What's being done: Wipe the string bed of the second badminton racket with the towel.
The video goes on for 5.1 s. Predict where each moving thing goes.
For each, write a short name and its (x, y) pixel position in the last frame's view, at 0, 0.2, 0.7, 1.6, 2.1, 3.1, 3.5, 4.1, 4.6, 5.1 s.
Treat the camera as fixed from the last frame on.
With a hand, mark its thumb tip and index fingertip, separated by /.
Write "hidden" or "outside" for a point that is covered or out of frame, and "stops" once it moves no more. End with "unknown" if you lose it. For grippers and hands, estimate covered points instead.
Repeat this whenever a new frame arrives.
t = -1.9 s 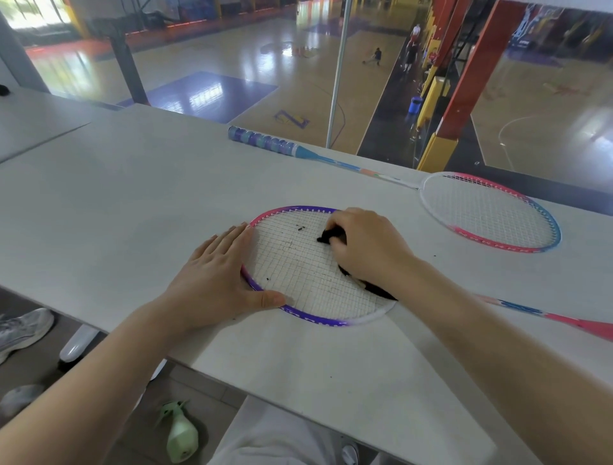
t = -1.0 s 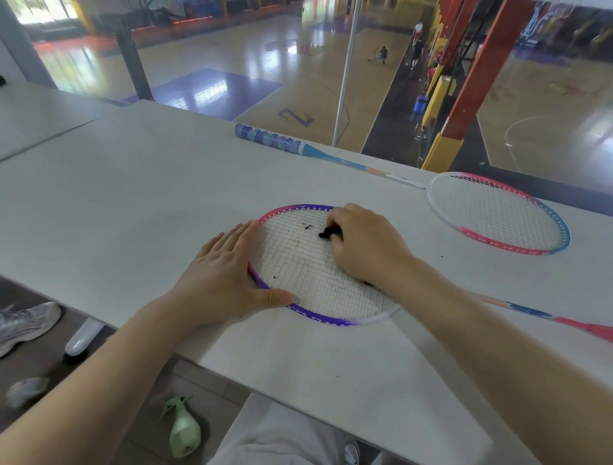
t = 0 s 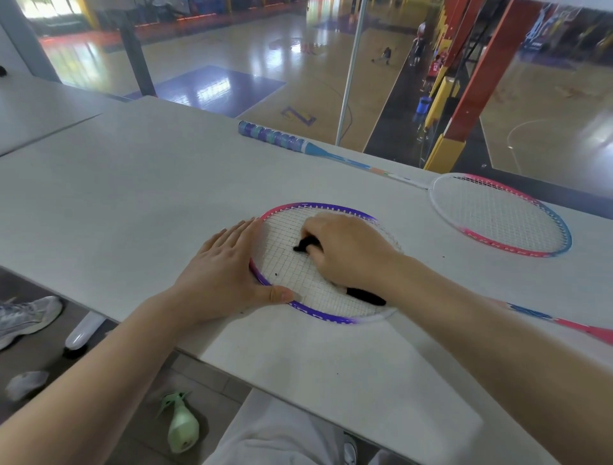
black and green towel: (326, 264) (317, 301) (329, 230) (326, 233) (296, 279) (308, 232) (294, 278) (336, 295) (296, 276) (321, 281)
right hand: (307, 242)/(306, 242) (291, 280)/(287, 280) (320, 199)/(320, 195) (314, 202)/(316, 198) (271, 246)/(266, 243) (297, 194)/(300, 193) (258, 248)/(252, 247) (327, 295)/(315, 297) (288, 275)/(286, 274) (317, 284)/(295, 286)

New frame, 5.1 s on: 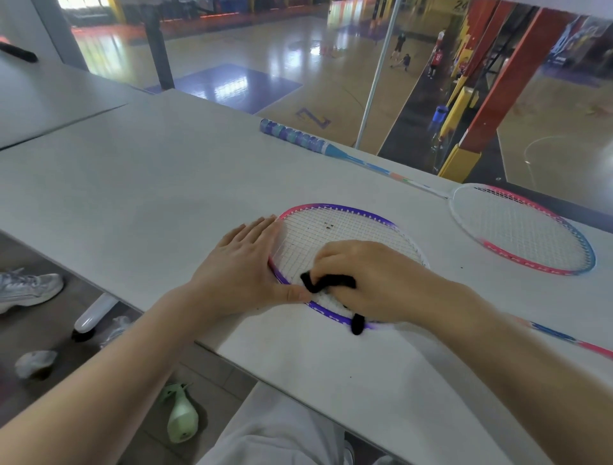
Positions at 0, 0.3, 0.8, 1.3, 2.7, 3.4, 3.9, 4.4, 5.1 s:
black and green towel: (337, 284) (399, 312) (294, 265) (349, 286) (386, 294) (306, 248) (370, 277) (368, 275) (394, 277)
right hand: (333, 286)/(311, 286) (413, 320)/(378, 311) (296, 262)/(289, 267) (361, 287)/(329, 282) (405, 297)/(375, 290) (312, 246)/(294, 239) (386, 281)/(361, 274) (377, 274)/(360, 267) (403, 279)/(391, 275)

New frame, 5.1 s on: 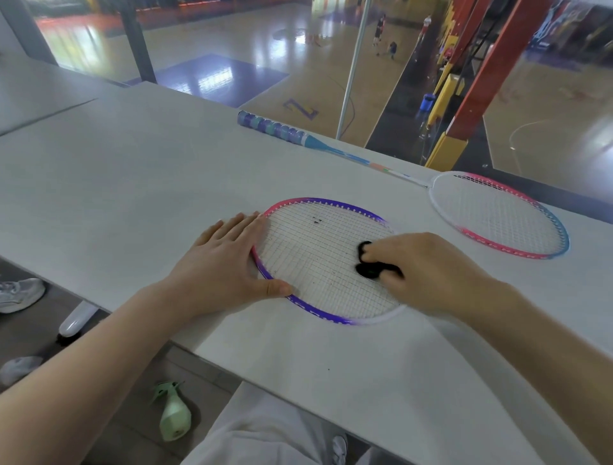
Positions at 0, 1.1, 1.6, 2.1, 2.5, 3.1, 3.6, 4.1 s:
black and green towel: (374, 268) (322, 239) (400, 275) (305, 219) (374, 249) (350, 241) (338, 227) (395, 259)
right hand: (382, 269)/(371, 265) (324, 237)/(320, 239) (412, 283)/(390, 264) (306, 220)/(295, 213) (384, 252)/(366, 242) (349, 240)/(342, 235) (339, 225)/(334, 227) (404, 263)/(388, 251)

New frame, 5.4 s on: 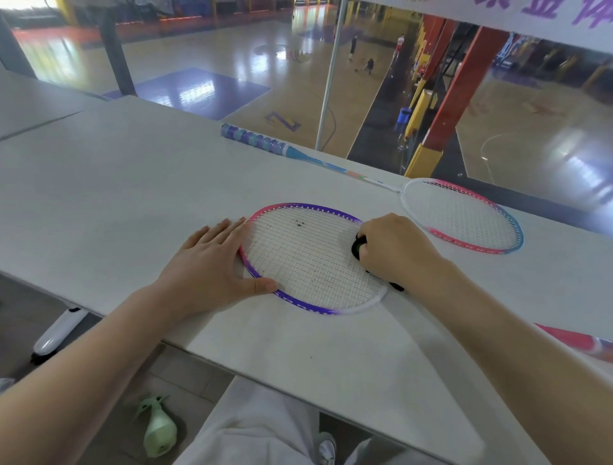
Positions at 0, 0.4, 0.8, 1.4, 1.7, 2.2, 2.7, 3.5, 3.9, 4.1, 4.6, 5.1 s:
black and green towel: (362, 249) (431, 293) (462, 336) (453, 362) (453, 362) (453, 362) (453, 362) (453, 362) (453, 362) (453, 362) (453, 362) (442, 355)
purple, pink and white badminton racket: (316, 258) (317, 259) (319, 262) (318, 262) (319, 262) (331, 224) (330, 188) (322, 235) (320, 246) stops
left hand: (279, 285)/(251, 214) (279, 287)/(253, 217) (280, 289)/(254, 218) (278, 288)/(253, 221) (279, 286)/(255, 219) (257, 210)/(261, 180) (225, 152)/(241, 150) (243, 185)/(253, 196) (276, 268)/(256, 202) (274, 270)/(256, 205) stops
right hand: (362, 237)/(366, 243) (417, 257)/(395, 252) (454, 290)/(439, 279) (430, 282)/(430, 285) (428, 290)/(432, 289) (461, 254)/(463, 261) (465, 235)/(463, 246) (432, 260)/(439, 267) (425, 268)/(432, 273) (423, 270)/(431, 275) (429, 270)/(430, 278) (416, 336)/(405, 318)

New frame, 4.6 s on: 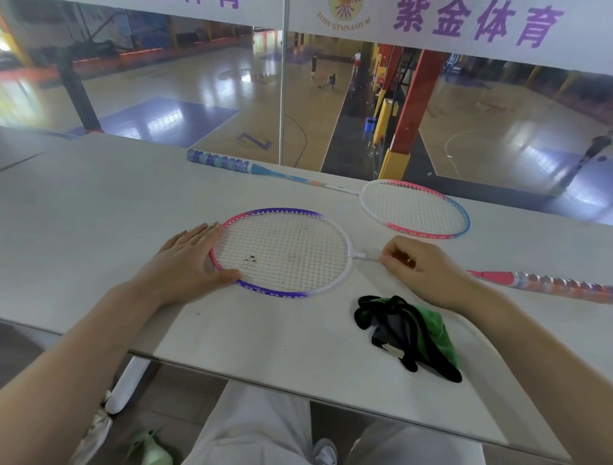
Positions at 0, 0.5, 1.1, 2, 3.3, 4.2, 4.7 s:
black and green towel: (408, 334) (400, 330) (378, 254) (334, 238) (315, 233) (323, 288) (302, 227)
right hand: (381, 257)/(383, 265) (374, 316)/(364, 302) (360, 232)/(350, 225) (343, 248)/(321, 231) (323, 235)/(321, 235) (322, 280)/(310, 275) (304, 230)/(301, 230)

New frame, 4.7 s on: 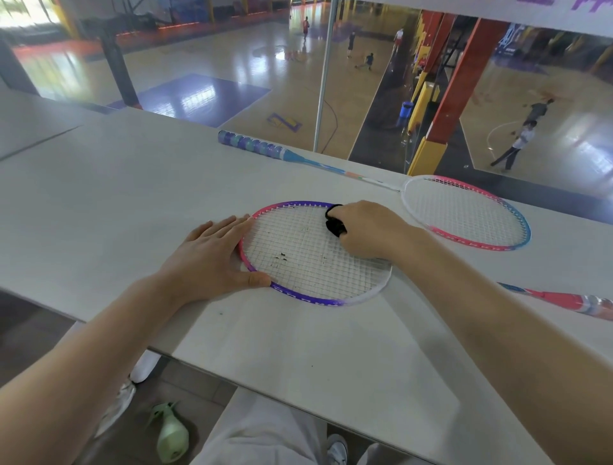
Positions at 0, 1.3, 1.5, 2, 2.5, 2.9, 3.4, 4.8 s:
black and green towel: (336, 224) (326, 244) (319, 288) (332, 247) (319, 246) (316, 286) (316, 223) (291, 263)
right hand: (338, 229)/(334, 228) (334, 253)/(318, 246) (334, 298)/(321, 299) (329, 237)/(335, 243) (332, 253)/(321, 255) (334, 287)/(314, 282) (320, 223)/(312, 221) (297, 269)/(281, 269)

